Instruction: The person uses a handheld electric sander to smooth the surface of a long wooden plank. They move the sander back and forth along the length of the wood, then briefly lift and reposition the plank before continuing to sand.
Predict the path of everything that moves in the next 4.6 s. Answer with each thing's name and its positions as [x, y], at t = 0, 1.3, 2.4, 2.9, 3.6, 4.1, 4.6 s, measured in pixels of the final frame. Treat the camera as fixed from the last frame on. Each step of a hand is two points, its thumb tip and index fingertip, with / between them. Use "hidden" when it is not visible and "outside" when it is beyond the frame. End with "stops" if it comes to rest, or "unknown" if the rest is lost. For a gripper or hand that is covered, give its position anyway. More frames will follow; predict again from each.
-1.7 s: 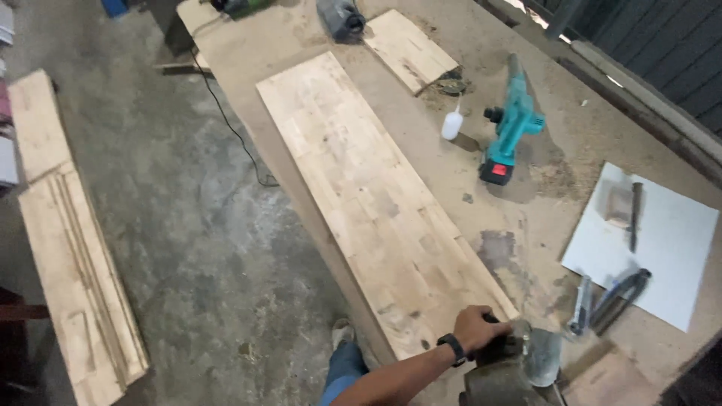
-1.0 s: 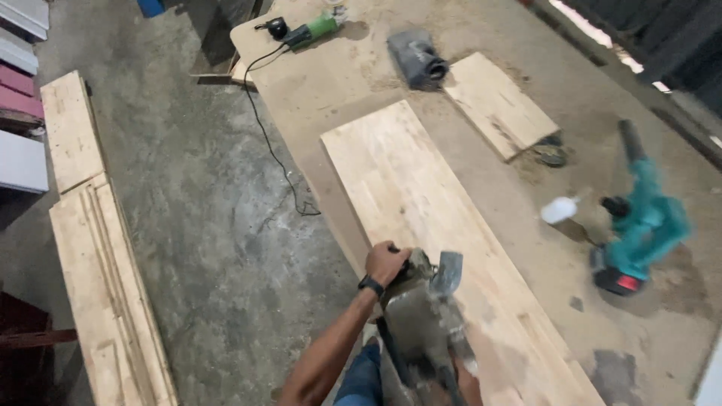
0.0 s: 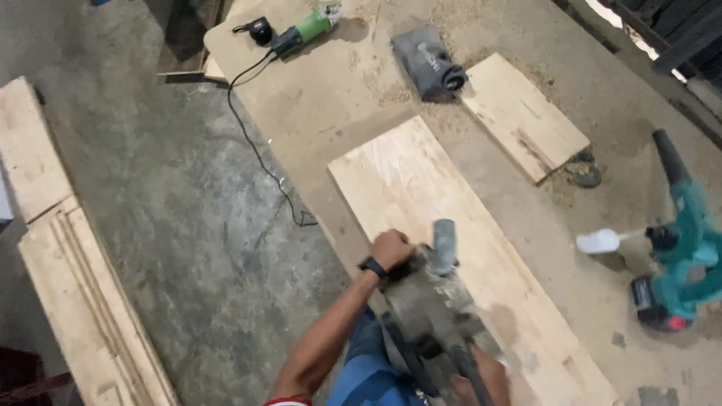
gray electric belt sander: [430, 304] [344, 162] [431, 142] [438, 143] [368, 154] [336, 169] [337, 166]
left hand: [408, 249]/[401, 254] [316, 120]/[317, 127] [415, 83]/[413, 90] [428, 87]/[420, 96] [344, 108]/[344, 114] [304, 125]/[304, 133] [304, 123]/[306, 131]
right hand: [454, 371]/[452, 359] [365, 197]/[366, 193] [436, 189]/[445, 186] [448, 198]/[459, 200] [385, 200]/[387, 197] [358, 197]/[356, 196] [369, 196]/[363, 196]

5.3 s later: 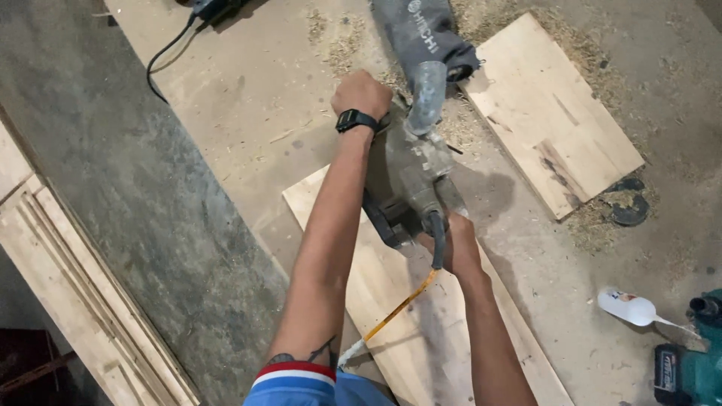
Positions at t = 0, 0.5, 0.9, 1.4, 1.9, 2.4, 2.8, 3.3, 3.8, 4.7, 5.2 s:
gray electric belt sander: [408, 171] [453, 189] [452, 226] [486, 282] [447, 201] [370, 205] [322, 225] [308, 246] [387, 333] [368, 283] [367, 279]
left hand: [377, 90]/[372, 97] [434, 103]/[428, 112] [439, 139]/[432, 144] [494, 196]/[485, 198] [424, 117]/[419, 125] [337, 129]/[333, 135] [281, 146]/[279, 162] [265, 168]/[265, 189] [358, 258]/[356, 268] [343, 226]/[330, 196] [343, 204]/[328, 192]
right hand: [423, 237]/[432, 233] [454, 253]/[460, 250] [452, 289]/[456, 288] [483, 347]/[493, 346] [455, 267]/[461, 257] [390, 256]/[388, 268] [343, 272]/[345, 276] [338, 294]/[336, 290] [417, 377]/[409, 369] [387, 336]/[389, 334] [387, 334]/[395, 347]

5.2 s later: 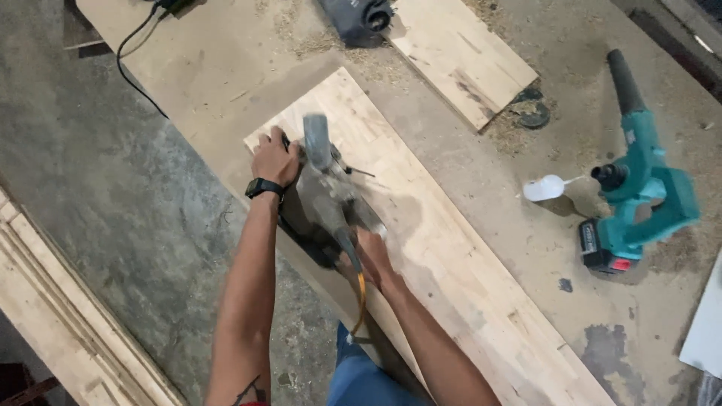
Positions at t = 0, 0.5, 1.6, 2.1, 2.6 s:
gray electric belt sander: [323, 201] [362, 246] [363, 125] [402, 147] [461, 219]
left hand: [296, 143]/[282, 138] [332, 184]/[330, 187] [323, 68]/[321, 74] [368, 83]/[363, 87] [437, 144]/[431, 153]
right hand: [341, 233]/[350, 248] [393, 276]/[393, 288] [384, 180]/[386, 174] [415, 198]/[423, 193] [484, 276]/[492, 274]

